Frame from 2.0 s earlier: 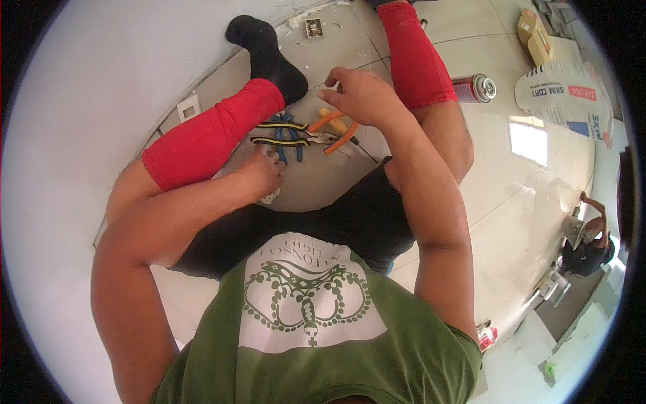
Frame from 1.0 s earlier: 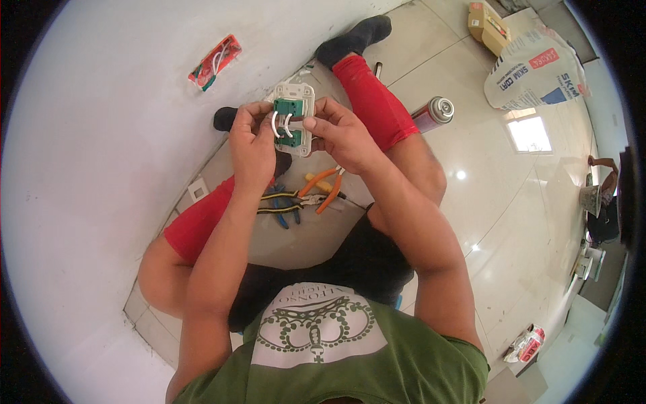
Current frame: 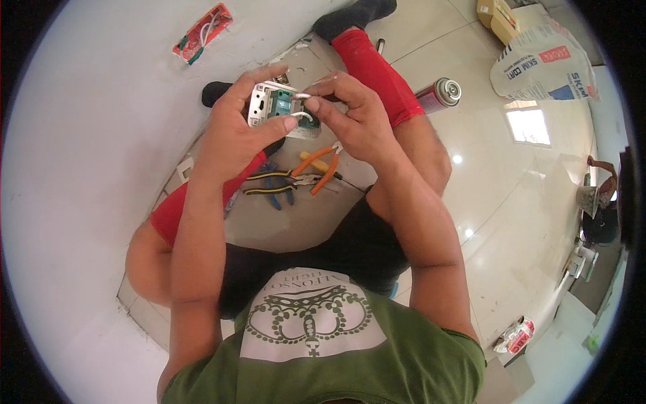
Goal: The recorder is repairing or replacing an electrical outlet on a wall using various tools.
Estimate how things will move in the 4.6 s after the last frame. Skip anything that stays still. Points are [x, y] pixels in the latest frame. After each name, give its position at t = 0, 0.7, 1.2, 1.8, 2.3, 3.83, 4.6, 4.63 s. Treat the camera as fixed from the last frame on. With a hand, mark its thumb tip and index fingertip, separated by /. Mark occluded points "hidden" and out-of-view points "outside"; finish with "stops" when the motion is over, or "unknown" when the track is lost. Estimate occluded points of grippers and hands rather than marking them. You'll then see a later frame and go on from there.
white outlet with green terminals: [284, 109] [291, 112] [335, 71] [337, 73] [319, 81] [314, 100] stops
left hand: [296, 122]/[285, 73] [279, 131]/[294, 70] [320, 85]/[314, 77] [315, 74]/[325, 86] [309, 88]/[311, 91] [286, 93]/[292, 108] [294, 108]/[291, 107] [293, 106]/[290, 101]
right hand: [307, 108]/[306, 98] [316, 90]/[286, 99] [354, 66]/[330, 46] [358, 69]/[333, 46] [328, 86]/[332, 46] [322, 111]/[304, 76] [317, 124]/[322, 64] [313, 127]/[320, 65]

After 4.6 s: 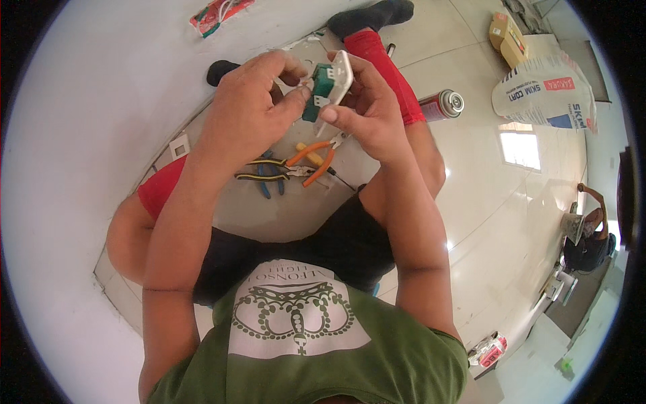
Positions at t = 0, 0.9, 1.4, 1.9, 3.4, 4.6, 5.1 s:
white outlet with green terminals: [329, 89] [336, 86] [337, 85] [336, 90] [309, 89] [345, 96] [296, 100]
left hand: [304, 93]/[302, 88] [309, 95]/[311, 89] [309, 86]/[314, 78] [308, 93]/[311, 87] [298, 103]/[297, 87] [318, 96]/[327, 107] [266, 105]/[274, 104]
right hand: [321, 115]/[335, 58] [329, 113]/[340, 54] [339, 106]/[342, 56] [341, 110]/[341, 61] [325, 80]/[313, 59] [380, 81]/[337, 47] [327, 85]/[289, 62]

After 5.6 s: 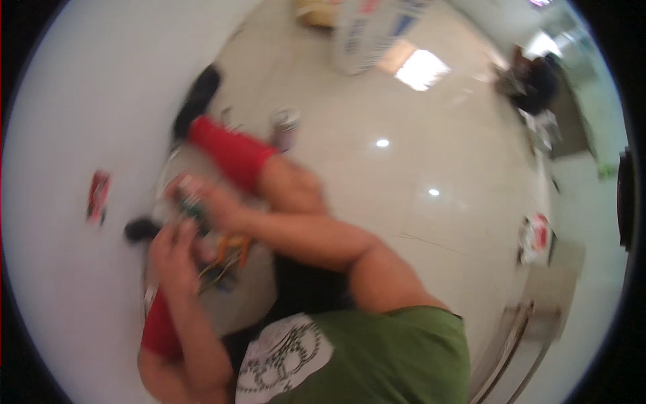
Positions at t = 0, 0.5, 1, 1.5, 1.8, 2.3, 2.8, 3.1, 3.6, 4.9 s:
white outlet with green terminals: [192, 205] [205, 186] [208, 204] [181, 226] [151, 222] [158, 222] [157, 218] [161, 223] [186, 220] [190, 192]
left hand: [185, 223]/[189, 228] [196, 200]/[189, 189] [200, 216]/[195, 211] [178, 221]/[169, 213] [141, 221]/[133, 217] [145, 225]/[140, 213] [147, 224]/[143, 214] [150, 227]/[145, 218] [159, 199]/[153, 189] [196, 214]/[186, 210]
right hand: [190, 185]/[170, 196] [220, 136]/[186, 164] [191, 167]/[179, 188] [173, 198]/[177, 198] [175, 228]/[174, 208] [175, 228]/[177, 222] [170, 222]/[178, 219] [174, 226]/[181, 222] [178, 183]/[165, 205] [189, 186]/[172, 169]

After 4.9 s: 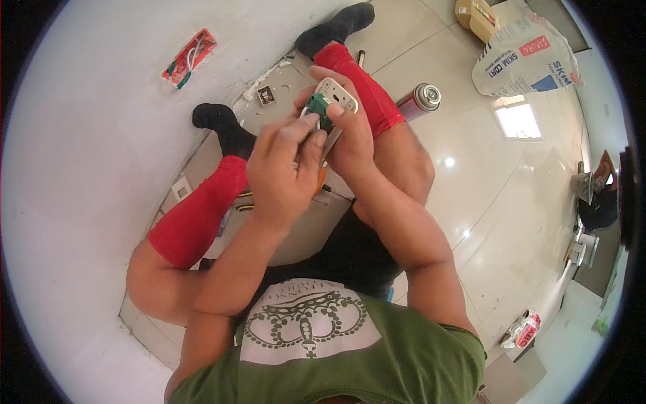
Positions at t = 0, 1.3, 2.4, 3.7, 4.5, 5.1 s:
white outlet with green terminals: [327, 109] [317, 120] [315, 118] [319, 122] [305, 124] [298, 136]
left hand: [321, 135]/[312, 125] [303, 132]/[308, 119] [304, 139]/[304, 123] [299, 133]/[296, 114] [284, 124]/[286, 101] [291, 130]/[293, 110]
right hand: [335, 103]/[311, 74] [330, 89]/[307, 92] [338, 84]/[296, 89] [343, 93]/[306, 84] [325, 80]/[287, 91] [312, 90]/[279, 105]

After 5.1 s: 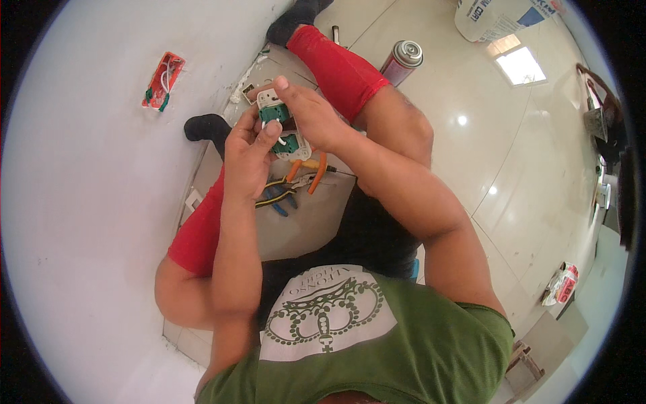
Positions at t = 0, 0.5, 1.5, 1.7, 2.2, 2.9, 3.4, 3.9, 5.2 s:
white outlet with green terminals: [281, 124] [284, 121] [287, 94] [284, 100] [277, 101] [292, 112] [303, 115] [294, 115] [290, 116]
left hand: [271, 120]/[272, 100] [286, 121]/[278, 101] [284, 113]/[277, 111] [277, 112]/[277, 119] [266, 115]/[276, 125] [275, 123]/[288, 116] [296, 126]/[300, 124] [268, 114]/[274, 121] [196, 106]/[191, 102]
right hand: [279, 77]/[256, 100] [282, 78]/[255, 101] [289, 75]/[275, 73] [283, 82]/[273, 82] [279, 83]/[267, 82] [298, 61]/[272, 84] [306, 68]/[282, 91] [300, 67]/[268, 84] [289, 85]/[274, 89]

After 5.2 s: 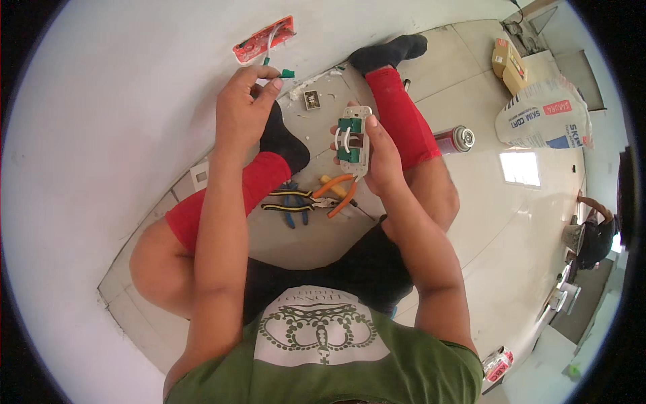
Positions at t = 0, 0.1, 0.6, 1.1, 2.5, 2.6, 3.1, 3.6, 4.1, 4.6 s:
white outlet with green terminals: [353, 140] [349, 140] [343, 123] [340, 138] [338, 128] [338, 128] [338, 127] [331, 137] [324, 147] [321, 150]
white wires with green taped ends: [270, 55] [268, 59] [268, 51] [270, 51] [266, 51] [267, 51] [266, 49] [261, 48] [258, 46] [266, 36]
left hand: [279, 83]/[274, 76] [282, 87]/[276, 80] [272, 82]/[265, 72] [267, 82]/[260, 70] [259, 80]/[252, 69] [259, 80]/[252, 69] [254, 80]/[247, 69] [241, 77]/[237, 70] [300, 54]/[281, 32] [295, 47]/[283, 30]
right hand: [372, 115]/[348, 108] [363, 117]/[346, 108] [327, 144]/[352, 100] [335, 134]/[352, 107] [322, 147]/[351, 101] stops

